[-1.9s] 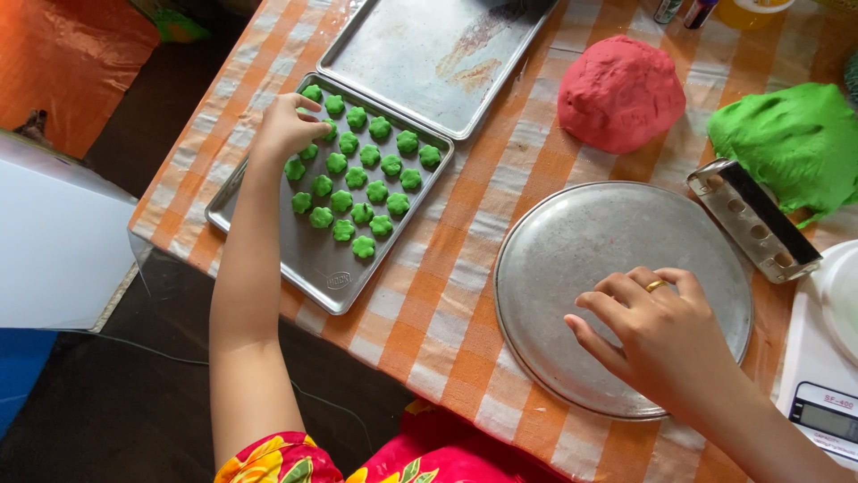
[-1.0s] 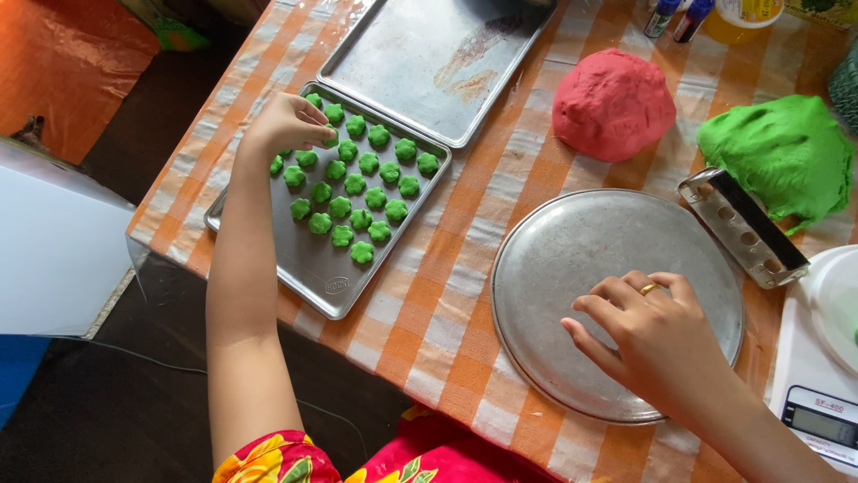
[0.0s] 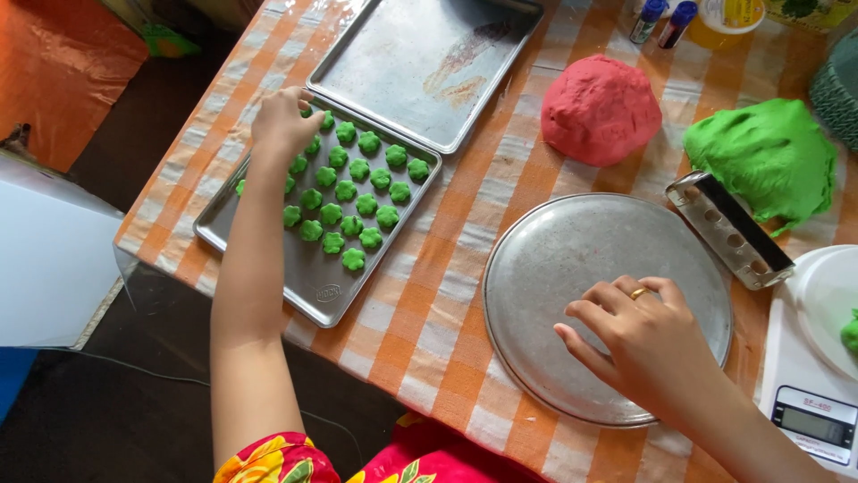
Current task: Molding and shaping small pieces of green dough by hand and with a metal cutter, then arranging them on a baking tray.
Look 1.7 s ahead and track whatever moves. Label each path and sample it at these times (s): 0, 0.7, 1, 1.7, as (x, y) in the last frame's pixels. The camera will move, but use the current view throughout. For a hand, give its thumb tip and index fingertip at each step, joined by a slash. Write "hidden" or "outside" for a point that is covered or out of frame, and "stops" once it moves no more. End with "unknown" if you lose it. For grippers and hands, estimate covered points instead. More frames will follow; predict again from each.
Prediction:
left hand: (324, 113)/(310, 101) (250, 203)/(246, 185) (288, 234)/(288, 205) (299, 261)/(268, 224)

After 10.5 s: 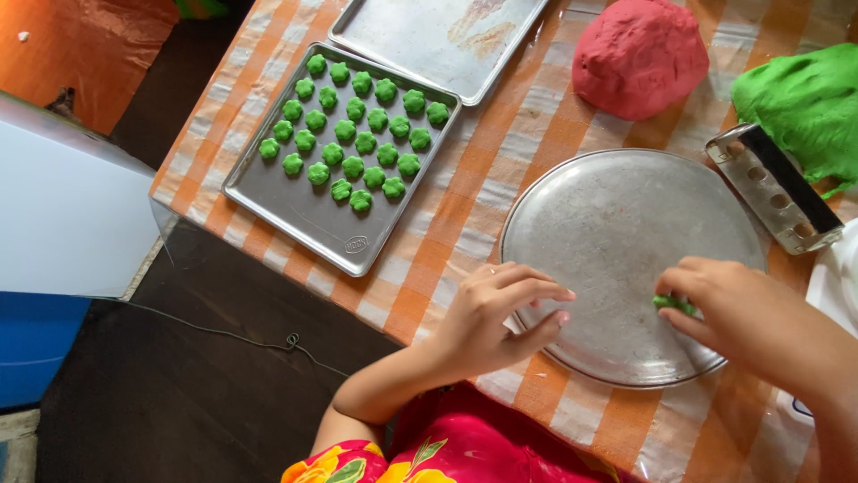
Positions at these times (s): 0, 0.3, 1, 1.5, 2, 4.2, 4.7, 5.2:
green dough flower: (673, 303) (574, 344) (366, 200) (381, 211) stops
left hand: (567, 313)/(567, 302) (574, 374)/(571, 310) (362, 203)/(362, 192) (371, 207)/(379, 198) (355, 226)/(375, 201) (390, 260)/(309, 212) (584, 348)/(612, 223) (578, 270)/(593, 195)
right hand: (661, 319)/(667, 310) (577, 362)/(564, 339) (564, 337)/(559, 306) (573, 329)/(574, 303) (580, 328)/(583, 302) unknown

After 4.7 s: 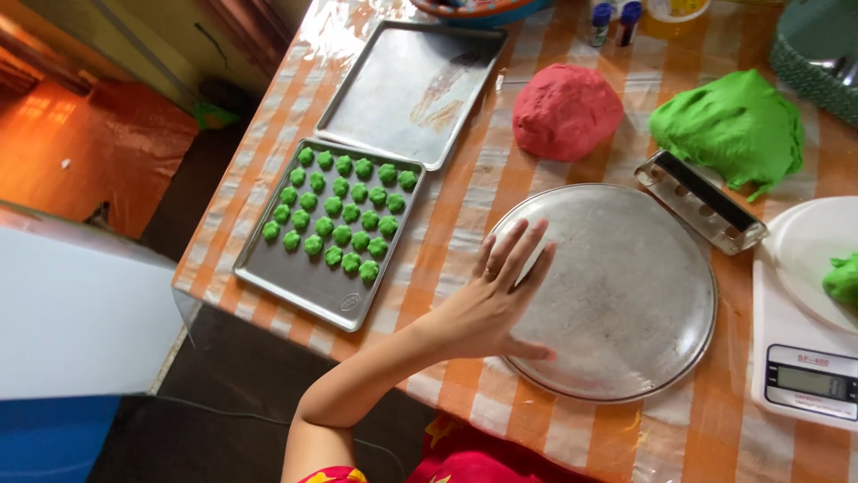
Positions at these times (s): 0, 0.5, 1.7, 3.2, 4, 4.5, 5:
small lump of green dough: (843, 282) (843, 282) (807, 234) (583, 283) (560, 306) (577, 294) (579, 293)
left hand: (556, 364)/(554, 247) (542, 294)/(540, 225) (537, 283)/(540, 236) (518, 303)/(527, 224) (554, 311)/(570, 281) (555, 292)/(566, 278) (556, 317)/(561, 319)

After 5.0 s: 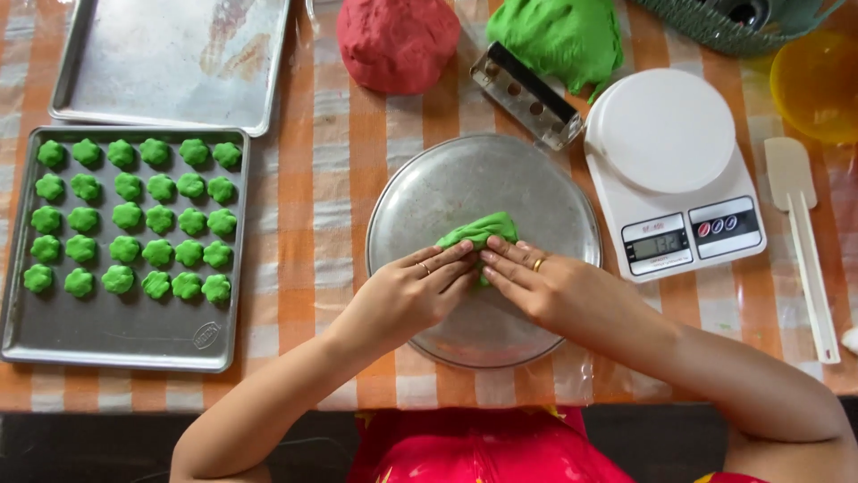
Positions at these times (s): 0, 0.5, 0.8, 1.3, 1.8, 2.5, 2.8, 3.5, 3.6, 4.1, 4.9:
small lump of green dough: (481, 241) (480, 276) (475, 268) (471, 262) (476, 251) (473, 243) (474, 245) (491, 245) (491, 248) (491, 250) (495, 254)
round metal plate: (483, 251) (482, 271) (473, 269) (473, 269) (473, 269) (477, 269) (478, 271) (494, 270) stops
left hand: (468, 277)/(474, 277) (474, 281)/(480, 251) (476, 279)/(472, 228) (482, 310)/(471, 228) (457, 292)/(464, 265) (462, 274)/(469, 265) (460, 272)/(478, 262) (460, 277)/(464, 275) (460, 274)/(459, 275) (464, 291)/(470, 264) (477, 320)/(485, 287)
right hand: (519, 279)/(489, 270) (488, 286)/(474, 238) (481, 281)/(480, 223) (479, 316)/(472, 235) (509, 279)/(483, 241) (485, 282)/(468, 258) (495, 272)/(477, 251) (496, 288)/(477, 277) (493, 289)/(474, 275) (496, 305)/(493, 287) (527, 314)/(510, 263)

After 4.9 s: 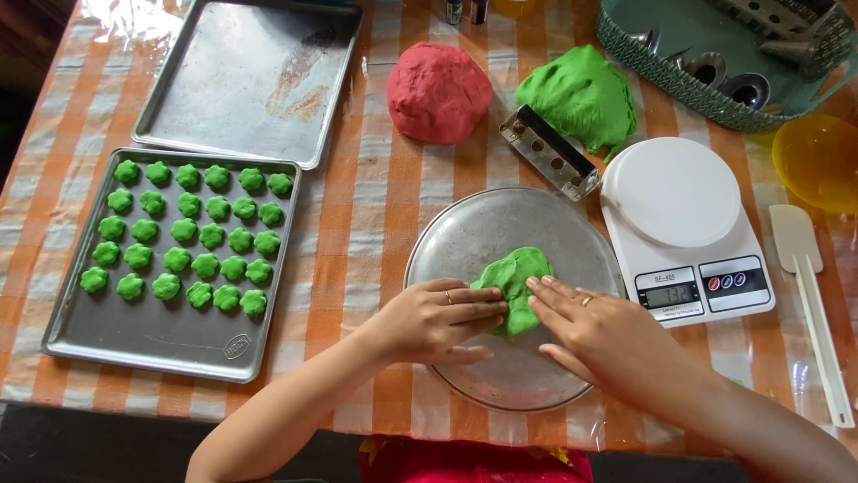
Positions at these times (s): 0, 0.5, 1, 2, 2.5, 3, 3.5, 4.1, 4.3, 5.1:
small lump of green dough: (513, 288) (512, 298) (507, 306) (505, 342) (509, 340) (509, 336) (492, 333) (489, 313) (487, 303) (485, 272)
round metal plate: (515, 298) (515, 298) (511, 311) (511, 332) (510, 332) (510, 332) (513, 331) (494, 298) (494, 288) (494, 288)
left hand: (493, 349)/(502, 318) (504, 350)/(503, 338) (490, 311)/(481, 267) (496, 331)/(495, 310) (498, 345)/(495, 303) (511, 371)/(511, 288) (510, 379)/(493, 261) (491, 356)/(496, 256) (491, 353)/(495, 249) (485, 320)/(474, 305)
right hand: (541, 349)/(527, 298) (542, 378)/(544, 328) (511, 305)/(524, 259) (500, 351)/(514, 327) (499, 336)/(513, 324) (499, 375)/(502, 268) (488, 391)/(490, 284) (478, 346)/(492, 256) (485, 343)/(490, 247) (493, 318)/(496, 296)

